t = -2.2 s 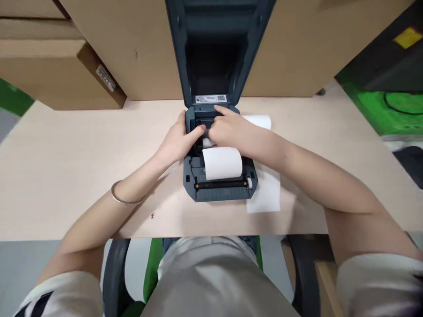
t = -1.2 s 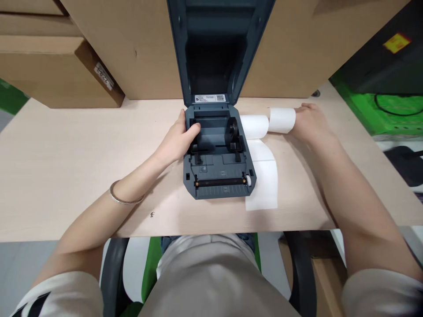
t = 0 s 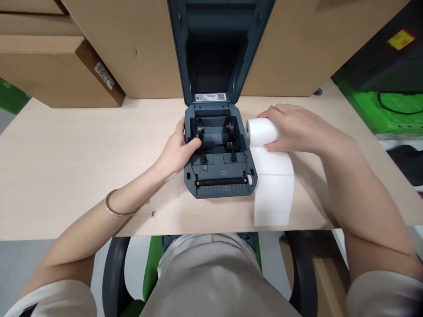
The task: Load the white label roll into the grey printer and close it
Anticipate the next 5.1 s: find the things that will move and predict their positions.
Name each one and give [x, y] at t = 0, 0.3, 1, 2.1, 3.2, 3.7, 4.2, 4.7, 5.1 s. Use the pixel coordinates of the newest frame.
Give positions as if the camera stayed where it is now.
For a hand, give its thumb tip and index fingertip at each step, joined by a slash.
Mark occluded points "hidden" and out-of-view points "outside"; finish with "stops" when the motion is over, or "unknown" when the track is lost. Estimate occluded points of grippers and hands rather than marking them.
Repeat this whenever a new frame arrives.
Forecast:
large white label roll: [262, 132] [246, 133] [211, 134] [215, 133] stops
grey printer lid: [217, 48] [217, 48] [217, 48] [217, 48] hidden hidden [223, 137] [221, 144] [221, 144]
left hand: [199, 141]/[192, 114] [196, 144]/[196, 111] [194, 141]/[195, 113] [194, 140]/[197, 114] [208, 168]/[191, 109] [156, 123]/[166, 111] [193, 220]/[209, 146] [193, 191]/[206, 179] [190, 184]/[205, 183]

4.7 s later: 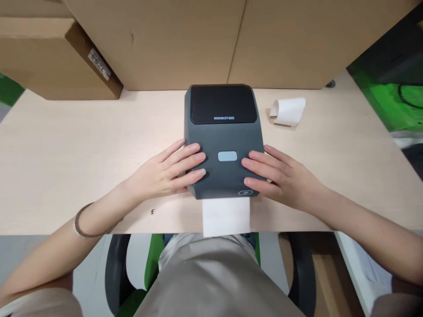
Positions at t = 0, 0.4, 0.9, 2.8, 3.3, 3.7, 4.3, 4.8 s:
large white label roll: [218, 129] [218, 129] [218, 129] [218, 129] [218, 129] [218, 129] [213, 130] [244, 85]
grey printer lid: [224, 141] [224, 141] [224, 141] [259, 19] [237, 25] [221, 30] stops
right hand: [254, 177]/[238, 181] [254, 174]/[239, 183] [249, 190]/[241, 180] [245, 219]/[227, 201] [242, 214]/[222, 196] [247, 222]/[224, 198] [212, 141]/[211, 124] [232, 118]/[241, 69]

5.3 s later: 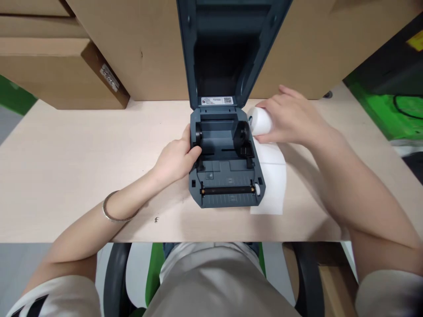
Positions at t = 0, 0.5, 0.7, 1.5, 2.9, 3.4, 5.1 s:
small white paper roll: [288, 122] [288, 122] [289, 122] hidden [219, 145] stops
left hand: [196, 147]/[192, 123] [196, 147]/[192, 123] [196, 147]/[192, 122] [196, 148]/[192, 123] [196, 147]/[194, 122] [196, 148]/[193, 123] [217, 213]/[221, 214]
right hand: [255, 138]/[254, 113] [303, 96]/[305, 79] [294, 124]/[291, 121] unknown

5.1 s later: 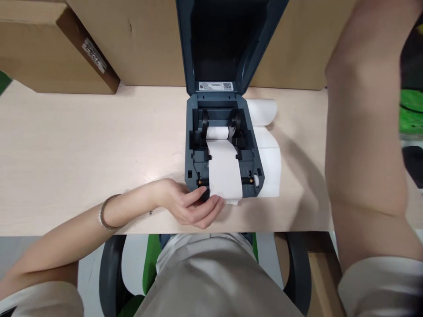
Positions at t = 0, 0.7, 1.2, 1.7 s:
left hand: [214, 204]/[217, 205] [215, 200]/[226, 208] [212, 205]/[225, 177] [218, 208]/[225, 174]

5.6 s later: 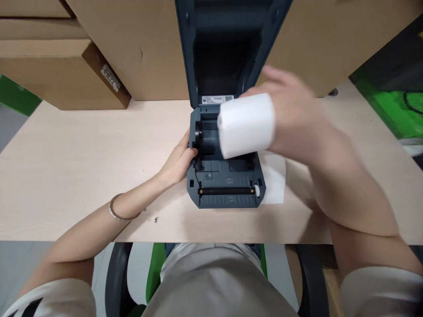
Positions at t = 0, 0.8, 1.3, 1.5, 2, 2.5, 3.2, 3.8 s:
large white label roll: [266, 119] [266, 119] [280, 106] [266, 112] [219, 132] [220, 135] [217, 137] [223, 137]

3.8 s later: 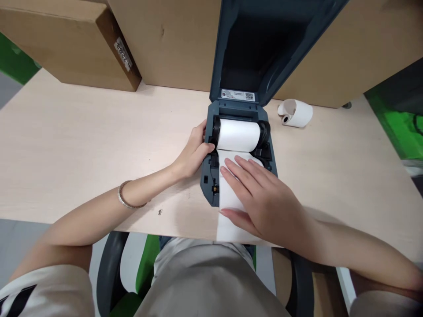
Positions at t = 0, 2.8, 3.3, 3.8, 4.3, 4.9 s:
grey printer lid: [264, 48] [251, 144] [246, 148] stops
left hand: [211, 147]/[217, 123] [205, 203]/[200, 161] [214, 208]/[233, 192] [219, 209]/[237, 185] [219, 208]/[235, 191] [225, 203]/[254, 188]
right hand: [220, 208]/[221, 171] [280, 227]/[265, 195] [278, 225]/[269, 202] [296, 204]/[262, 179] [288, 200]/[256, 185] [279, 205]/[260, 169]

